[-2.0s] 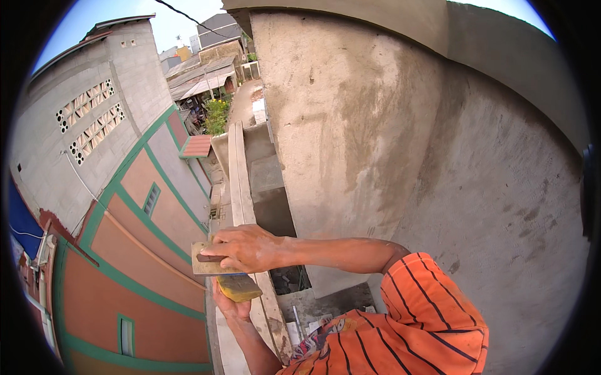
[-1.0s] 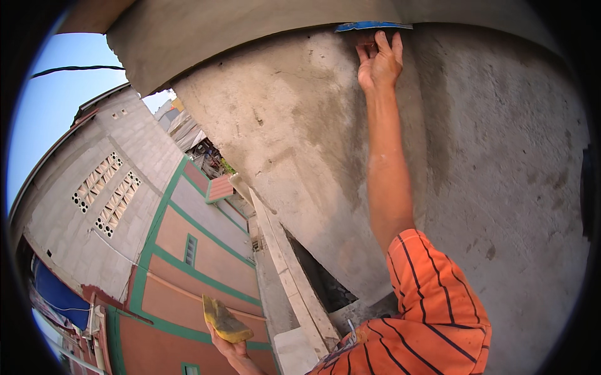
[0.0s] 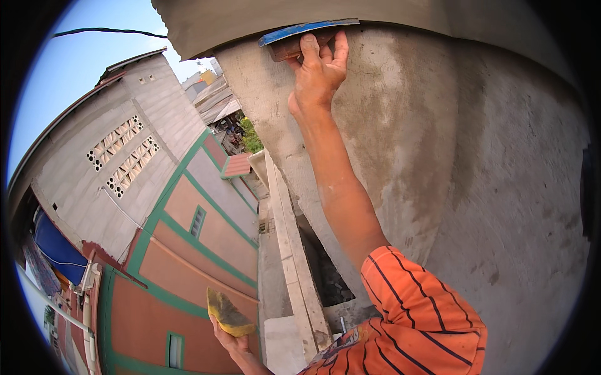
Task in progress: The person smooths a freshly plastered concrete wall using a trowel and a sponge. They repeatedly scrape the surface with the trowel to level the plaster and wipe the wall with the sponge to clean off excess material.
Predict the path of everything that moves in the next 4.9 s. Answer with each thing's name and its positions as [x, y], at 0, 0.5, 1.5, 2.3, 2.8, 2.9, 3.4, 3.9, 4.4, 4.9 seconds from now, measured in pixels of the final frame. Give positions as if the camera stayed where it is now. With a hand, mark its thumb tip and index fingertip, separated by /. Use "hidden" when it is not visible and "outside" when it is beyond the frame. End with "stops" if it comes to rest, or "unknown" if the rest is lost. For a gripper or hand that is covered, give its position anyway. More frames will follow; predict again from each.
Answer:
blue-edged wooden plastering float: [306, 38] [249, 296] [227, 64] [307, 32] [249, 264] [243, 270] [233, 87] [222, 55] [317, 40] [227, 51]
yellow sponge: [228, 313] [224, 289] [211, 332] [219, 325] [226, 276] [223, 272] [245, 296] [245, 301] [236, 320] [240, 303]
left hand: [209, 313]/[216, 301] [213, 296]/[223, 284] [194, 338]/[198, 325] [202, 330]/[206, 317] [214, 280]/[217, 270] [220, 275]/[220, 264] [241, 299]/[239, 289] [239, 304]/[237, 295] [232, 321]/[228, 312] [236, 307]/[233, 297]
right hand: [305, 38]/[335, 31] [257, 294]/[234, 289] [226, 66]/[251, 56] [309, 34]/[324, 34] [250, 259]/[242, 240] [246, 268]/[238, 249] [234, 95]/[251, 75] [225, 55]/[248, 49] [314, 43]/[329, 44] [230, 51]/[251, 46]

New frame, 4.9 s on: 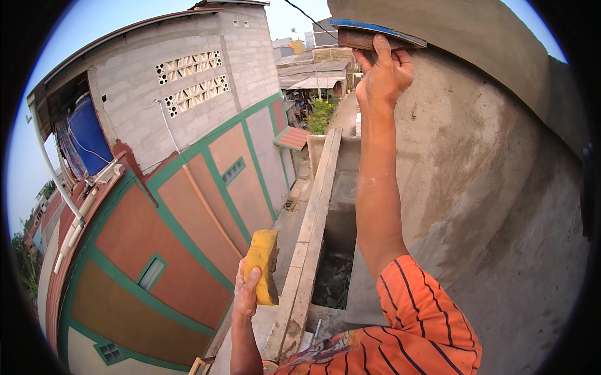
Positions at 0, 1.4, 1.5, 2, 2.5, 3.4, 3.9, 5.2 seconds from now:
blue-edged wooden plastering float: [374, 37] [452, 80] [424, 61] [478, 73] [491, 99] [491, 80] [517, 123] [281, 214]
yellow sponge: [262, 266] [258, 237] [261, 238] [261, 239] [241, 249] [256, 249] [246, 266] [256, 299]
left hand: [257, 267]/[257, 257] [242, 232]/[255, 226] [244, 231]/[258, 224] [244, 234]/[258, 226] [227, 242]/[235, 236] [243, 244]/[254, 236] [232, 260]/[243, 255] [242, 297]/[252, 291]
right hand: [380, 38]/[394, 44] [460, 86]/[465, 87] [436, 66]/[444, 69] [486, 79]/[487, 80] [505, 108]/[505, 105] [499, 88]/[500, 89] [529, 135]/[527, 131] [284, 207]/[284, 187]

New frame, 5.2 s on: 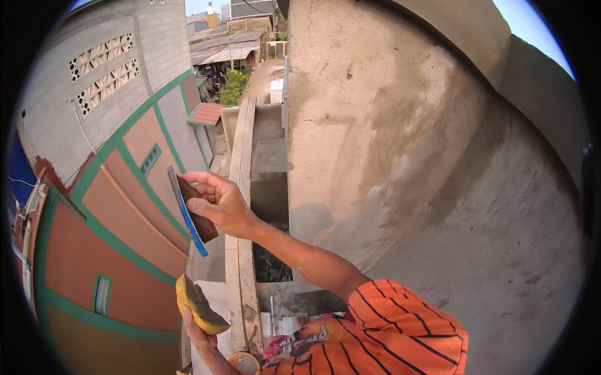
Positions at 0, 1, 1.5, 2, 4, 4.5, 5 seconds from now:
blue-edged wooden plastering float: [193, 211] [355, 308] [342, 300] [329, 327] [463, 25] outside outside
yellow sponge: [199, 306] [188, 288] [234, 184] [264, 145] [272, 153] stops
left hand: [185, 308]/[192, 298] [176, 287]/[183, 280] [215, 186]/[234, 176] [250, 151]/[280, 136] [254, 158]/[291, 142] [265, 162]/[286, 142] [257, 154]/[289, 144]
right hand: [193, 203]/[189, 178] [350, 303]/[347, 303] [341, 298]/[346, 301] [327, 324]/[334, 331] [456, 11]/[485, 20] [360, 19]/outside outside

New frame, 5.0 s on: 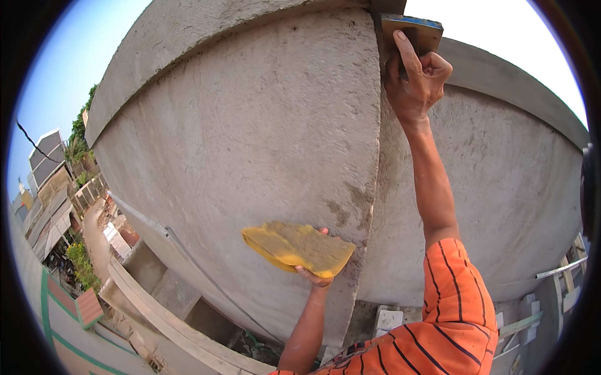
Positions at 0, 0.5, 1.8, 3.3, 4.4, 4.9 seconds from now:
blue-edged wooden plastering float: [411, 36] [403, 35] [431, 111] [389, 61] [372, 253] [357, 279]
yellow sponge: [299, 249] [300, 250] [271, 233] [278, 251] [289, 268] [281, 259]
left hand: [291, 265]/[300, 230] [291, 268]/[303, 229] [306, 236]/[274, 248] [279, 264]/[265, 226] [316, 279]/[306, 262] [303, 280]/[291, 264]
right hand: [395, 55]/[392, 35] [385, 58]/[378, 33] [415, 124]/[418, 109] [381, 72]/[374, 57] [378, 265]/[375, 235] [365, 287]/[354, 262]

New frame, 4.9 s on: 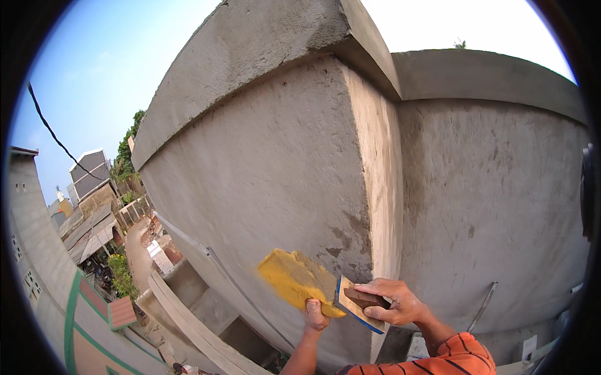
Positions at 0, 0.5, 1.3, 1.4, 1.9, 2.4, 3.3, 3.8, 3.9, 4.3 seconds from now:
blue-edged wooden plastering float: [361, 303] [358, 328] outside outside [456, 343] [424, 347] [387, 373] [389, 368] [386, 371] outside
yellow sponge: [300, 281] [291, 298] [391, 350] [398, 345] [422, 322] [417, 339] [378, 366] [381, 362] [377, 365] [365, 372]
pointed metal trowel with wooden handle: hidden hidden [464, 366] [464, 366] [464, 366] [464, 366] [468, 363] [466, 362] [467, 362] [451, 370]
left hand: [319, 302]/[310, 286] [299, 306]/[290, 294] [387, 361]/[385, 338] [395, 355]/[393, 334] [420, 318]/[419, 323] [415, 336]/[415, 341] [378, 367]/[376, 367] [382, 363]/[379, 364] [379, 365]/[374, 367] [366, 372]/[360, 373]
right hand: [368, 311]/[359, 286] [359, 330]/[350, 311] outside outside [461, 341]/[459, 341] [417, 350]/[415, 349] [464, 366]/[463, 367] [455, 367]/[453, 366] [457, 366]/[455, 364] [443, 371]/[438, 370]

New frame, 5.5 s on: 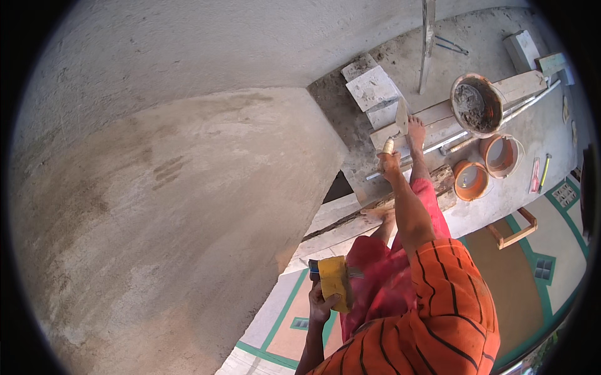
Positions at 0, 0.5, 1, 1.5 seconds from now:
blue-edged wooden plastering float: [317, 271] [291, 315] [282, 299] [288, 329]
yellow sponge: [334, 283] [330, 327] [321, 299] [317, 325]
left hand: [338, 297]/[337, 285] [330, 340]/[308, 318] [343, 315]/[312, 295] [336, 341]/[308, 318]
right hand: [380, 152]/[391, 149] [271, 344]/[243, 283] unknown

